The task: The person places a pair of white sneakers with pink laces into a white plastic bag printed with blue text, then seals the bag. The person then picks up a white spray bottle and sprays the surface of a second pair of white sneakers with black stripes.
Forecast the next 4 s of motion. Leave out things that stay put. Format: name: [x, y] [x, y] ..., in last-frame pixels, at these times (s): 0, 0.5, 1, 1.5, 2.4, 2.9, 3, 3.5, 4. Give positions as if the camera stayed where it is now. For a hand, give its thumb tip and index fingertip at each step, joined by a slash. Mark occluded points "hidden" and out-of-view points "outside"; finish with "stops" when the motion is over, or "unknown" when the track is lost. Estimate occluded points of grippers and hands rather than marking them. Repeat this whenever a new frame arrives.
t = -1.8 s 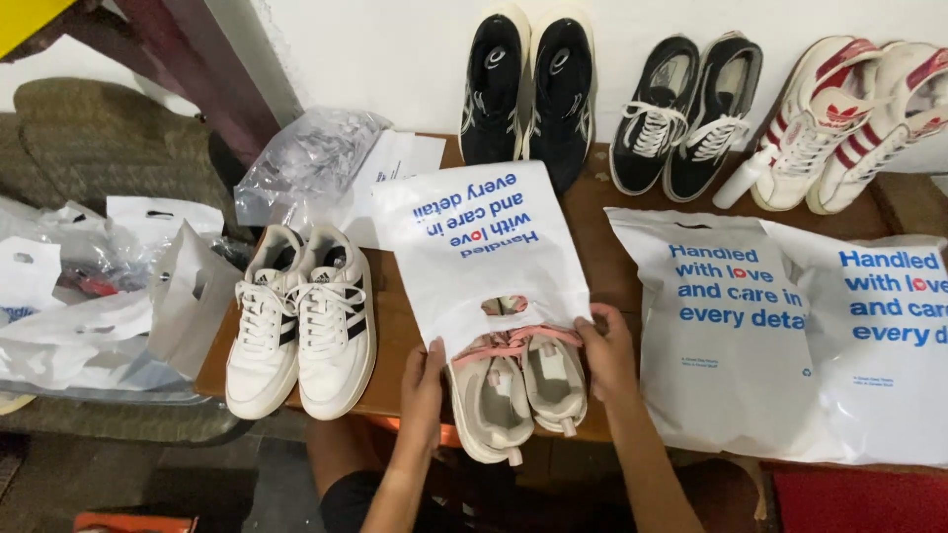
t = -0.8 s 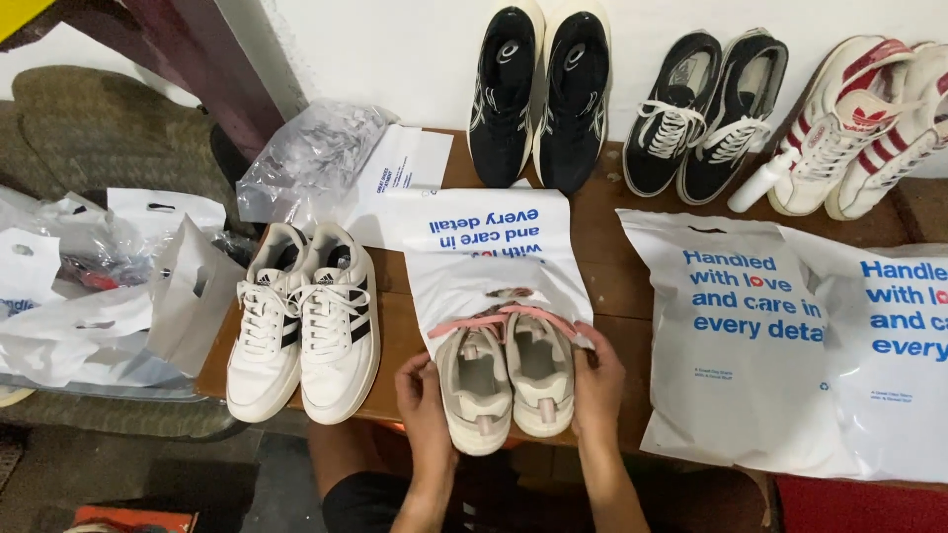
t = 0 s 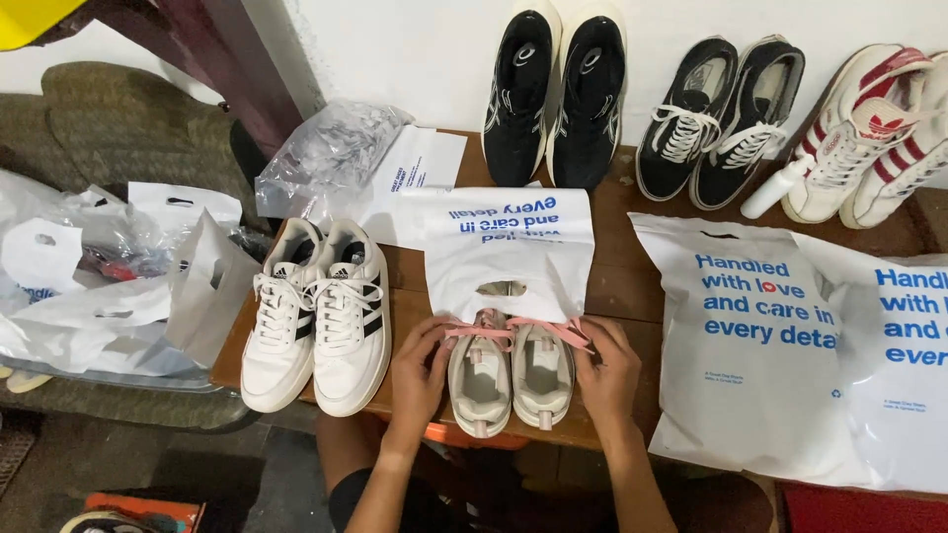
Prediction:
white plastic bag with blue text: [504, 252] [505, 245] [503, 254] [502, 253] [503, 266] [511, 262] [509, 262] [530, 298] [536, 154]
pair of white sneakers with pink laces: [511, 373] [510, 378] [511, 380] [512, 386] [511, 389] [507, 382] [512, 378] [535, 246] hidden
left hand: [452, 340]/[454, 328] [448, 349]/[451, 336] [423, 336]/[430, 332] [446, 345]/[447, 327] [442, 368]/[433, 340] [436, 351]/[433, 328] [440, 352]/[440, 331] [442, 255]/[438, 251] [383, 38]/[375, 87]
right hand: [580, 341]/[574, 330] [580, 349]/[573, 338] [575, 343]/[570, 336] [576, 350]/[569, 338] [584, 368]/[582, 332] [580, 363]/[584, 328] [587, 357]/[587, 323] [627, 263]/[632, 255] [718, 58]/[702, 71]

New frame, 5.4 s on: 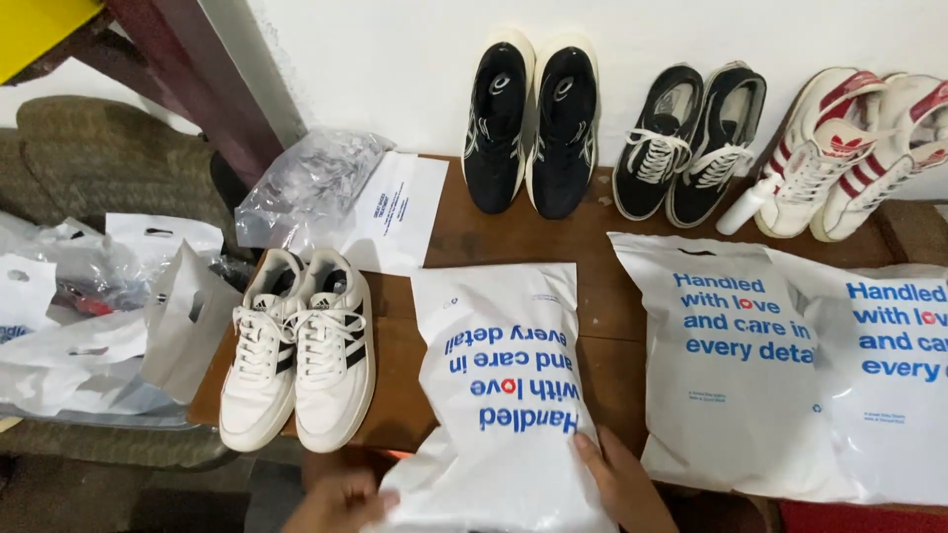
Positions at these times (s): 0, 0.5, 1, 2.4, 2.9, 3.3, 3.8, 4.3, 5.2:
white plastic bag with blue text: [504, 397] [506, 395] [513, 345] [512, 342] [518, 343] [507, 341] [507, 341] [512, 342] [475, 364]
left hand: [399, 479]/[372, 502] [398, 456]/[417, 445] [477, 377]/[451, 358] [424, 419]/[424, 439] [420, 421]/[414, 443] [414, 421]/[403, 444] [418, 423]/[408, 449] [378, 444]/[407, 439] [373, 466]/[399, 452]
right hand: [569, 422]/[573, 435] [567, 438]/[576, 442] [566, 378]/[563, 374] [440, 436]/[426, 424] [487, 427]/[479, 428] [588, 425]/[576, 428] [626, 438]/[618, 428] [637, 431]/[641, 404] [498, 508]/[508, 462]

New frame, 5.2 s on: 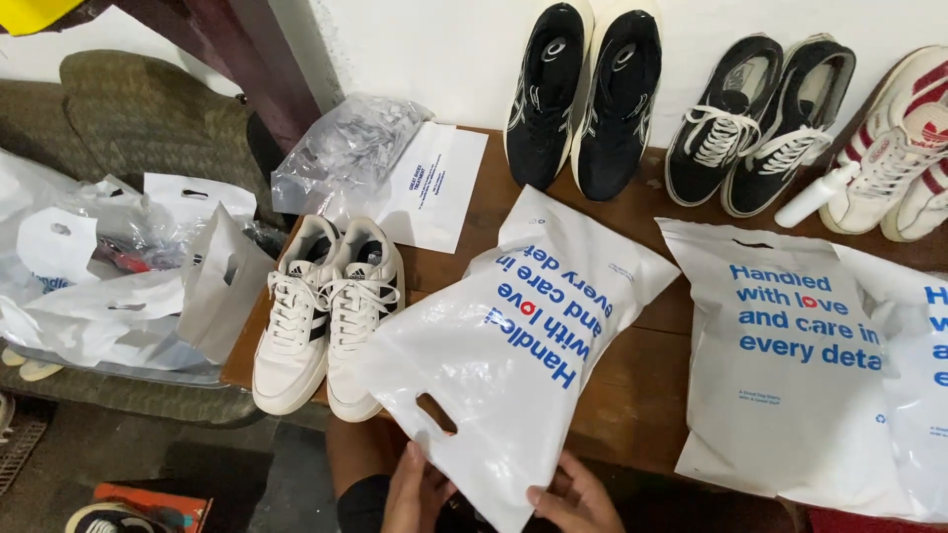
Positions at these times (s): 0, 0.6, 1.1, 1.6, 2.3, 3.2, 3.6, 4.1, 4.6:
white plastic bag with blue text: [511, 343] [510, 348] [506, 337] [537, 352] [535, 332] [536, 323] [544, 318] stops
left hand: [407, 438]/[430, 425] [438, 427]/[449, 417] [438, 404]/[419, 371] [456, 265]/[457, 259] [494, 194]/[496, 152] [459, 202]/[453, 212] [470, 191]/[476, 203] [498, 200]/[486, 209] [502, 195]/[493, 204]
right hand: [530, 489]/[540, 444] [651, 322]/[652, 298] [624, 317]/[653, 304] [547, 463]/[581, 463] [625, 355]/[631, 343] [612, 209]/[627, 217] [621, 203]/[625, 208] [608, 211]/[622, 215] [595, 168]/[625, 146]

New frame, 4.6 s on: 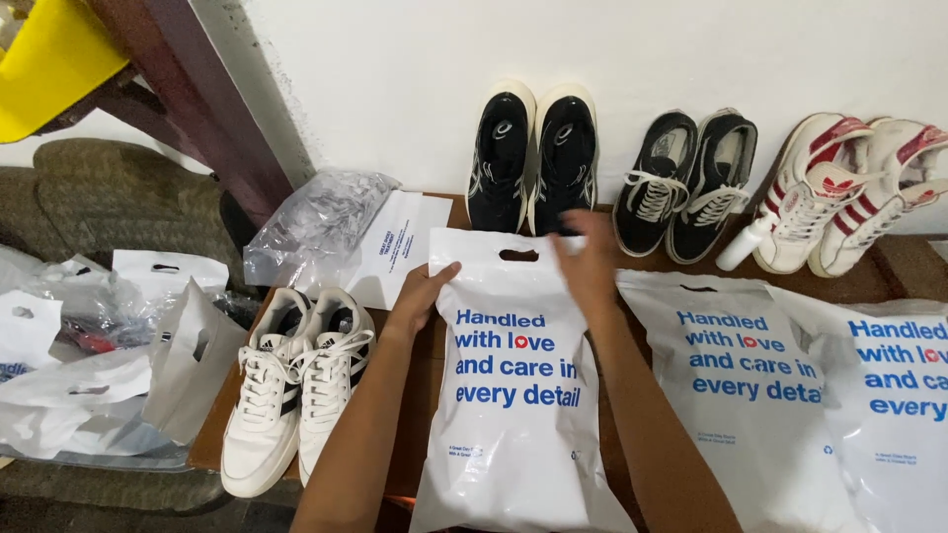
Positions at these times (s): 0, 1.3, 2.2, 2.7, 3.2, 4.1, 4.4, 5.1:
left hand: [465, 260]/[459, 267] [471, 270]/[463, 268] [447, 262]/[449, 267] [445, 267]/[447, 267] [462, 270]/[457, 276] [452, 279]/[449, 277] stops
right hand: [547, 233]/[572, 212] [500, 275]/[485, 247] [451, 272]/[450, 249] [471, 274]/[463, 252] [482, 276]/[464, 255] [514, 273]/[491, 249] [530, 270]/[505, 250] [544, 266]/[520, 245]

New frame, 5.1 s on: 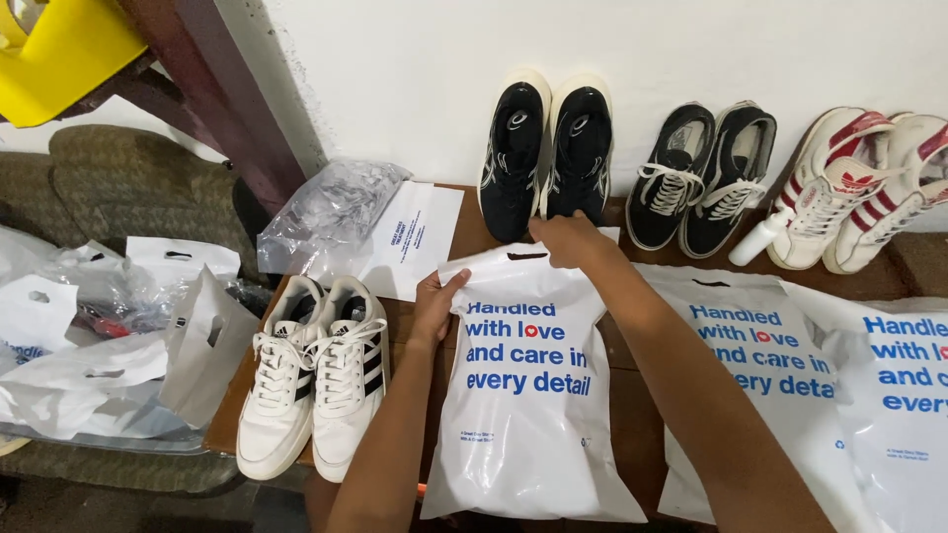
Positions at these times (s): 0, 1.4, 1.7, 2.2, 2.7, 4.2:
white plastic bag with blue text: [526, 373] [529, 371] [536, 367] [544, 382] [543, 384] [542, 391]
left hand: [470, 272]/[466, 270] [467, 265]/[463, 268] [455, 262]/[455, 258] [480, 310]/[462, 285] [475, 342]/[467, 322] [497, 282]/[474, 283]
right hand: [559, 259]/[535, 238] [594, 259]/[607, 241] [616, 260]/[634, 242] [606, 344]/[624, 322] [616, 354]/[619, 344] [601, 294]/[607, 300]

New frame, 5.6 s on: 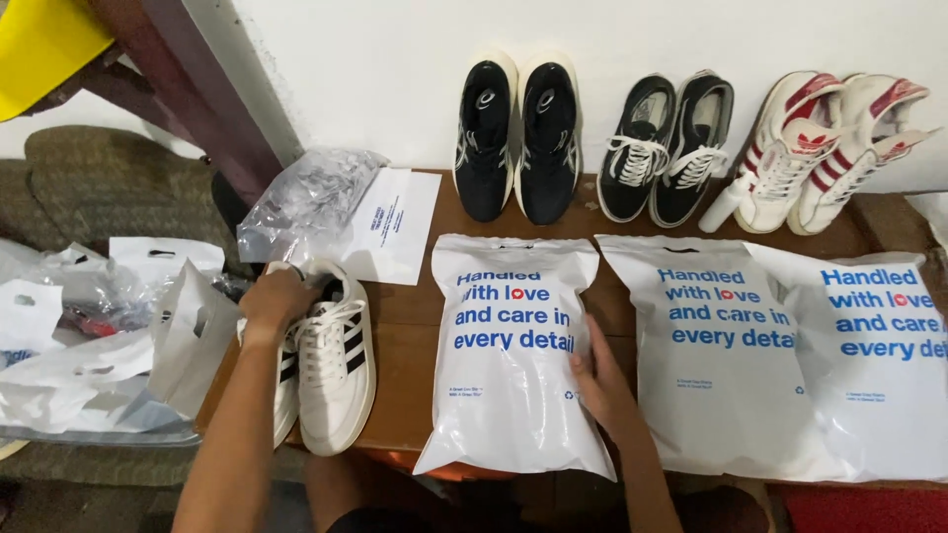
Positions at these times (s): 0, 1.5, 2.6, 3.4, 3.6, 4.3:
white plastic bag with blue text: [512, 352] [306, 317] [288, 344] [288, 344] [288, 344] [295, 347]
pair of white sneakers with black stripes: [314, 355] [156, 378] [536, 338] [528, 323] stops
left hand: [326, 283]/[296, 294] [67, 350]/[62, 360] [560, 277]/[539, 277] [509, 394]/[453, 332] [345, 334]/[343, 315] [247, 256]/[245, 256]
right hand: [568, 354]/[585, 318] [311, 348]/[350, 308] [546, 430]/[577, 390] [537, 414]/[602, 359] [528, 412]/[556, 368] [369, 252]/[375, 241]

